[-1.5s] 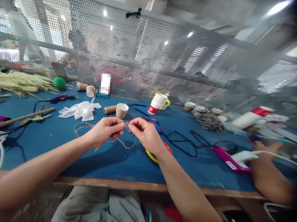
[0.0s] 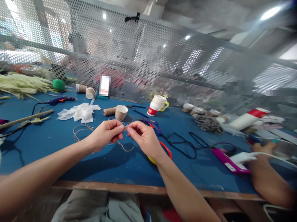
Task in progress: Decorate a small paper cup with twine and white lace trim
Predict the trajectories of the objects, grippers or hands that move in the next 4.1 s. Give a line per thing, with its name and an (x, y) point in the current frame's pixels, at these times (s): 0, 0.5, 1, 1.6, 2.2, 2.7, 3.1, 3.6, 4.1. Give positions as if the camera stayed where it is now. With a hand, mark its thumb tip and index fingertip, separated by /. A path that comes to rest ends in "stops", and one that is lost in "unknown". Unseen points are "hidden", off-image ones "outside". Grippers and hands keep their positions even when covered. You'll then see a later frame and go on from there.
left hand: (126, 125)/(122, 133) (127, 128)/(123, 133) (127, 128)/(124, 133) (127, 127)/(126, 134) (127, 129)/(124, 136) (128, 129)/(127, 137) (128, 128)/(125, 135) stops

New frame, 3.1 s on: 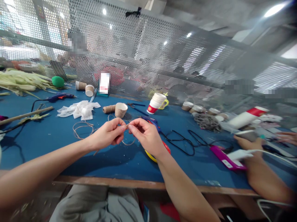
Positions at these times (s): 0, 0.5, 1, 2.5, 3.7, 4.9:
length of brown twine: (123, 141) (122, 140) (122, 140) (120, 140) (120, 140) (116, 133)
left hand: (128, 125)/(124, 132) (127, 125)/(123, 131) (128, 125)/(124, 132) (127, 125)/(124, 128) (127, 126)/(122, 130) (121, 119)/(118, 119)
right hand: (129, 126)/(128, 128) (129, 126)/(128, 128) (129, 127)/(128, 129) (128, 128)/(127, 129) (127, 128)/(126, 129) (129, 133)/(126, 127)

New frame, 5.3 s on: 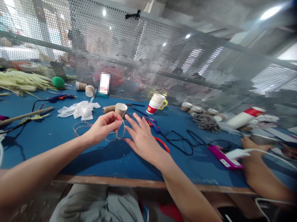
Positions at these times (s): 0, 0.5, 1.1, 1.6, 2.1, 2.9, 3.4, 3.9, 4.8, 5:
red and yellow scissors: (161, 143) (161, 143) (161, 143) (145, 135) (144, 126) (142, 138) (145, 144) (140, 145) (143, 147) (143, 148)
length of brown twine: (117, 133) (116, 128) (116, 129) (115, 130) (115, 128) (113, 127) (112, 128) (111, 132) stops
left hand: (122, 121)/(120, 121) (117, 115)/(115, 115) (119, 117)/(117, 118) (118, 117)/(115, 118) (116, 116)/(115, 116) (112, 113)/(114, 112) (116, 117)/(114, 118) (117, 124)/(117, 122) (117, 128)/(116, 125) (117, 128)/(117, 126)
right hand: (126, 139)/(123, 129) (126, 206)/(116, 195) (146, 124)/(147, 125) (148, 141)/(148, 130) (148, 134)/(138, 125) (154, 145)/(136, 139) (159, 149)/(135, 146) (153, 147)/(130, 148) (155, 148)/(134, 154) (154, 148)/(133, 154)

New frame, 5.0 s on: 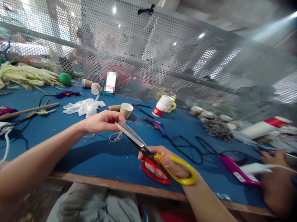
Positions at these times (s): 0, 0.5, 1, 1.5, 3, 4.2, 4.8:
blue hot glue gun: (158, 125) (158, 125) (158, 125) (158, 125) (158, 125) (151, 127) (150, 128)
red and yellow scissors: (151, 154) (156, 148) (147, 141) stops
length of brown twine: (116, 134) (117, 137) (117, 137) (116, 144) (117, 142) (118, 135) (118, 136)
left hand: (123, 130)/(123, 127) (123, 122)/(122, 122) (124, 122)/(120, 122) (131, 136)/(127, 136) (130, 134)/(127, 135) (125, 124)/(121, 124) (125, 125)/(122, 125)
right hand: (164, 156)/(139, 159) (157, 149)/(143, 144) (148, 143)/(146, 135) (129, 132)/(129, 135) (134, 126)/(134, 129) (144, 133)/(145, 135) (143, 133)/(142, 131)

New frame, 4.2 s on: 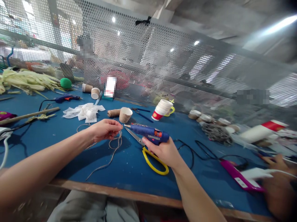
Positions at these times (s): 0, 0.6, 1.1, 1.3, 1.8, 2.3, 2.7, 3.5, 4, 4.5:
blue hot glue gun: (149, 132) (148, 133) (148, 134) (148, 134) (148, 134) (148, 134) (149, 134) (149, 135) (155, 131) (157, 128)
right hand: (143, 138)/(144, 140) (141, 138)/(141, 136) (142, 139)/(141, 137) (142, 139)/(142, 138) (142, 140)/(143, 139) (142, 140)/(144, 143) (142, 140)/(143, 139) (142, 140)/(144, 140) (146, 139)/(145, 140) (152, 136)/(153, 137)

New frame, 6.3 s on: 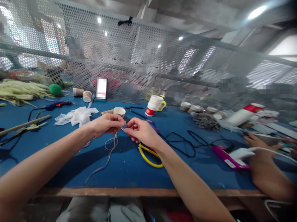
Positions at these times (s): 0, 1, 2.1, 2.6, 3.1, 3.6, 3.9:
left hand: (126, 124)/(122, 125) (127, 131)/(124, 132) (128, 132)/(125, 133) (126, 132)/(125, 133) (125, 126)/(124, 127) stops
right hand: (123, 130)/(127, 127) (136, 122)/(134, 123) (135, 121)/(129, 127) (134, 122)/(129, 129) (130, 125)/(132, 129) (131, 123)/(133, 128) (129, 125)/(133, 129)

